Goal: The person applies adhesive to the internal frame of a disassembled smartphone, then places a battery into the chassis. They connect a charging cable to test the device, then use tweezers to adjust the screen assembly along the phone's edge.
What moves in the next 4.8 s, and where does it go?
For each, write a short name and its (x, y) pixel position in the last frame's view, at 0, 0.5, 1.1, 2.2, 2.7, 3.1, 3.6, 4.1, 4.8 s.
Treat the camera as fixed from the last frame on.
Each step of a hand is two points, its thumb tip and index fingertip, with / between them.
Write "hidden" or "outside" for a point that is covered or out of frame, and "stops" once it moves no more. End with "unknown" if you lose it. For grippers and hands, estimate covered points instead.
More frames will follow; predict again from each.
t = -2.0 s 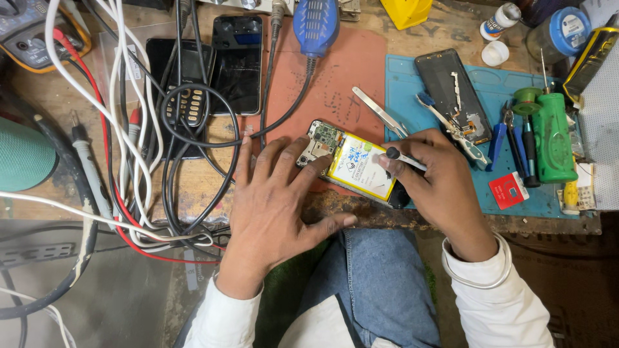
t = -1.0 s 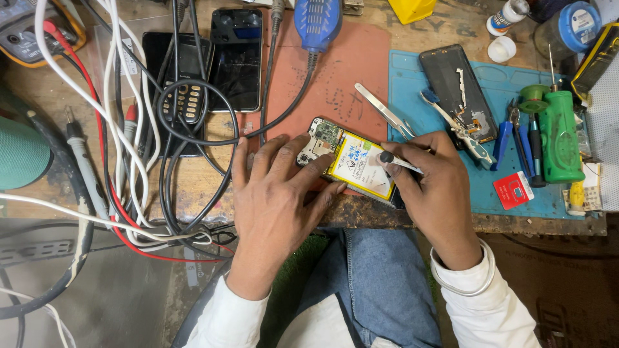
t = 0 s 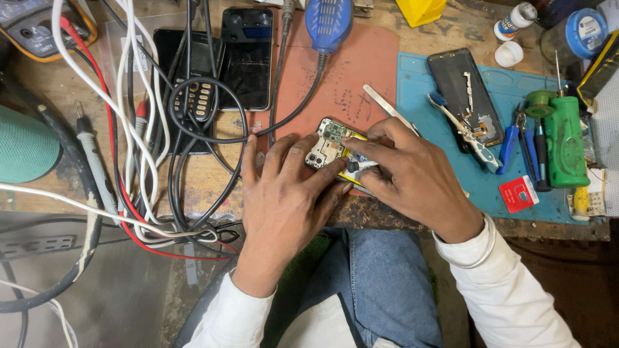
white precision screwdriver with black cap: (368, 165) (362, 170) (369, 166) (368, 170) (360, 172) (369, 111) (361, 116) stops
left hand: (343, 189)/(341, 160) (341, 192)/(339, 161) (344, 190)/(342, 160) (346, 190)/(344, 159) (344, 191)/(343, 161) (345, 190)/(342, 161) (331, 216)/(296, 127) outside/(81, 300) outside/(64, 297)
right hand: (366, 170)/(348, 141) (359, 188)/(345, 148) (373, 176)/(352, 145) (371, 182)/(351, 144) (357, 192)/(354, 147) (385, 127)/(363, 84) (309, 264)/(303, 259) (270, 249)/(266, 240) (179, 225)/(172, 218)

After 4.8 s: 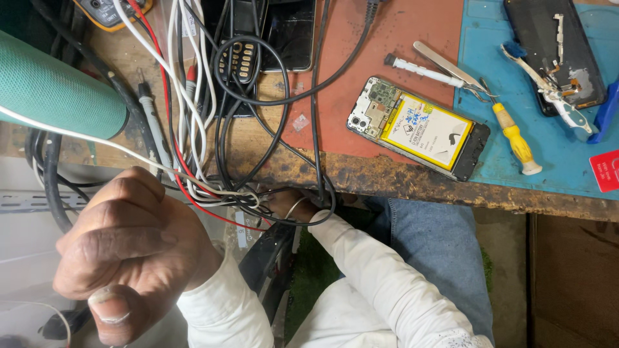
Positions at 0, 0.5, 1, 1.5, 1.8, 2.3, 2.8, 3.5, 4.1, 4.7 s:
white charging cable: hidden hidden (307, 236) (374, 300) (428, 275) (429, 238) (427, 233) (431, 243) stops
left hand: (109, 303)/(154, 240) (110, 286)/(159, 232) (265, 191)/(252, 191) (411, 160)/(375, 97) (404, 160)/(367, 94) (407, 168)/(373, 104) (407, 172)/(375, 111) (410, 175)/(375, 113) (411, 182)/(376, 112) (417, 183)/(380, 112)
right hand: (238, 191)/(232, 186) (267, 184)/(271, 187) (338, 161)/(332, 166) (409, 291)/(457, 256) (504, 259)/(597, 221) (533, 182)/(537, 153) (484, 181)/(496, 162) (490, 183)/(500, 167) (481, 184)/(493, 166) (477, 184)/(487, 163)

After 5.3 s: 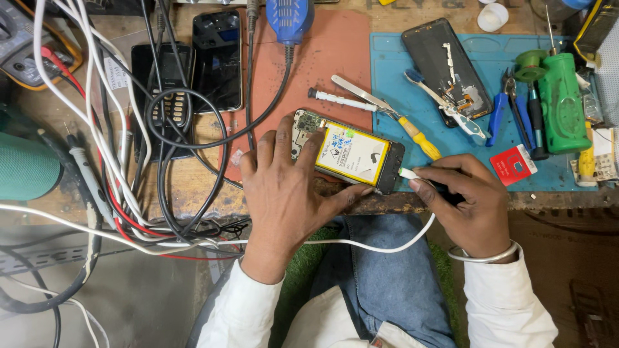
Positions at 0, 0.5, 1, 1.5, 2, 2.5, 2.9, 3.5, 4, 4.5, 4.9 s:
opened smartphone with yellow-edged battery: (345, 152) (348, 152) (348, 152) (348, 152) (348, 150) (349, 149) (351, 149) (346, 148) (351, 161) (351, 176) (353, 178)
white charging cable: (383, 250) (386, 251) (386, 251) (387, 251) (385, 248) (385, 248) (385, 247) (385, 244) (383, 240) (375, 238) (370, 237)
left hand: (363, 190)/(314, 128) (370, 177)/(318, 131) (371, 178)/(319, 132) (370, 178)/(318, 133) (369, 176)/(318, 130) (369, 174)/(318, 130) (331, 145)/(320, 126) (324, 138)/(284, 98) (315, 156)/(299, 134) (297, 159)/(283, 153) (295, 156)/(284, 160)
right hand: (416, 187)/(420, 169) (416, 186)/(422, 168) (415, 186)/(421, 168) (415, 185)/(421, 167) (414, 183)/(421, 166) (414, 181)/(429, 154) (378, 186)/(409, 131) (374, 189)/(405, 125) (382, 191)/(402, 148) (414, 213)/(410, 211) (383, 213)/(403, 200)

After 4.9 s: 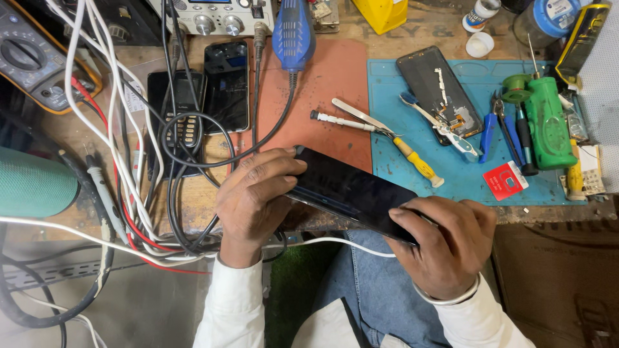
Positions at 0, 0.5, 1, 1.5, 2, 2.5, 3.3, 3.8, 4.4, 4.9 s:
opened smartphone with yellow-edged battery: (350, 194) (347, 191) (353, 166) (331, 169) (342, 183) (341, 186) (342, 185) (339, 187) (338, 187) (322, 173)
white charging cable: (368, 251) (361, 243) (360, 244) (320, 247) (342, 288) (343, 298) (342, 298) (340, 298) (339, 297) (342, 289)
left hand: (295, 173)/(284, 178) (302, 186)/(280, 172) (330, 183)/(348, 161) (331, 179)/(334, 174) (338, 195)/(344, 175) (339, 194)/(344, 170) (336, 183)/(342, 172) (333, 184)/(341, 171) (331, 184)/(339, 173) (314, 171)/(320, 156)
right hand: (380, 227)/(398, 215) (383, 225)/(390, 215) (375, 204)/(391, 193) (341, 243)/(350, 206) (363, 187)/(358, 156) (363, 184)/(357, 166) (363, 183)/(357, 163) (365, 183)/(357, 166) (363, 189)/(359, 171) (357, 206)/(346, 169)

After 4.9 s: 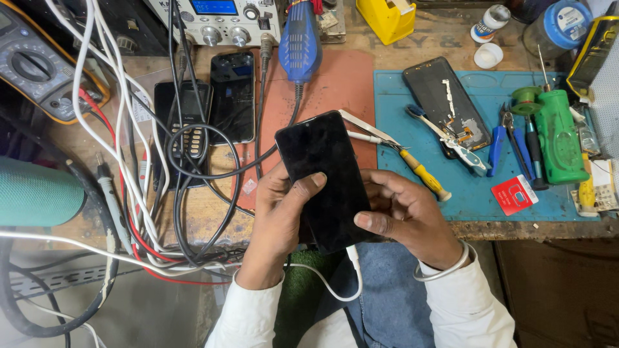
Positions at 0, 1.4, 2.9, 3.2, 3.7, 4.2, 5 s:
opened smartphone with yellow-edged battery: (327, 181) (277, 205) (319, 178) (318, 178) (312, 176) (311, 176) (309, 169)
white charging cable: (346, 300) (310, 340) (342, 300) (340, 300) (342, 294) (343, 294) (341, 283)
left hand: (319, 179)/(325, 163) (264, 190)/(275, 155) (313, 173)/(319, 159) (311, 173)/(317, 158) (306, 173)/(307, 154) (305, 173)/(308, 156) (298, 167)/(298, 149)
right hand: (362, 215)/(352, 177) (391, 192)/(364, 183) (346, 258)/(345, 180) (344, 258)/(341, 179) (352, 250)/(342, 241) (349, 252)/(340, 244) (350, 247)/(361, 226)

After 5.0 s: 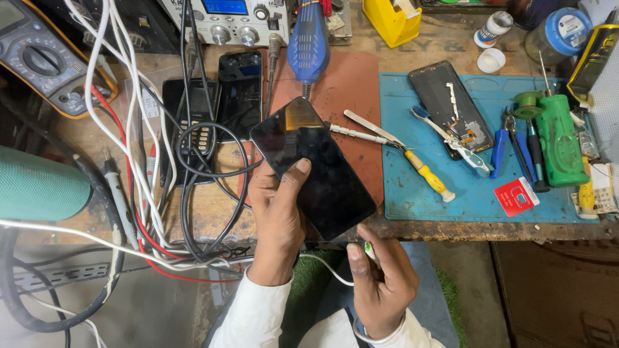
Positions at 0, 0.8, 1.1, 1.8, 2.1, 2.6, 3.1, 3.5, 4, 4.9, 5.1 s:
opened smartphone with yellow-edged battery: (313, 168) (302, 167) (302, 166) (304, 166) (307, 168) (313, 177) (312, 180) (316, 177) (317, 177) (322, 180) (322, 180)
white charging cable: (344, 282) (341, 299) (341, 300) (349, 295) (347, 297) (345, 305) (342, 305) (343, 302) (341, 302) stops
left hand: (303, 165)/(303, 148) (283, 159)/(287, 141) (286, 158)/(288, 139) (293, 164)/(293, 145) (298, 166)/(301, 151) (309, 170)/(309, 153) (308, 173)/(308, 156) (313, 171)/(316, 158) (314, 171)/(317, 160) (321, 176)/(323, 161) (321, 176)/(324, 160)
right hand: (353, 247)/(364, 225) (339, 252)/(344, 232) (338, 252)/(344, 231) (345, 246)/(346, 225) (344, 251)/(345, 231) (374, 192)/(377, 167) (356, 220)/(353, 178) (349, 252)/(346, 173) (346, 249)/(348, 175) (365, 209)/(355, 184) (364, 208)/(356, 185)

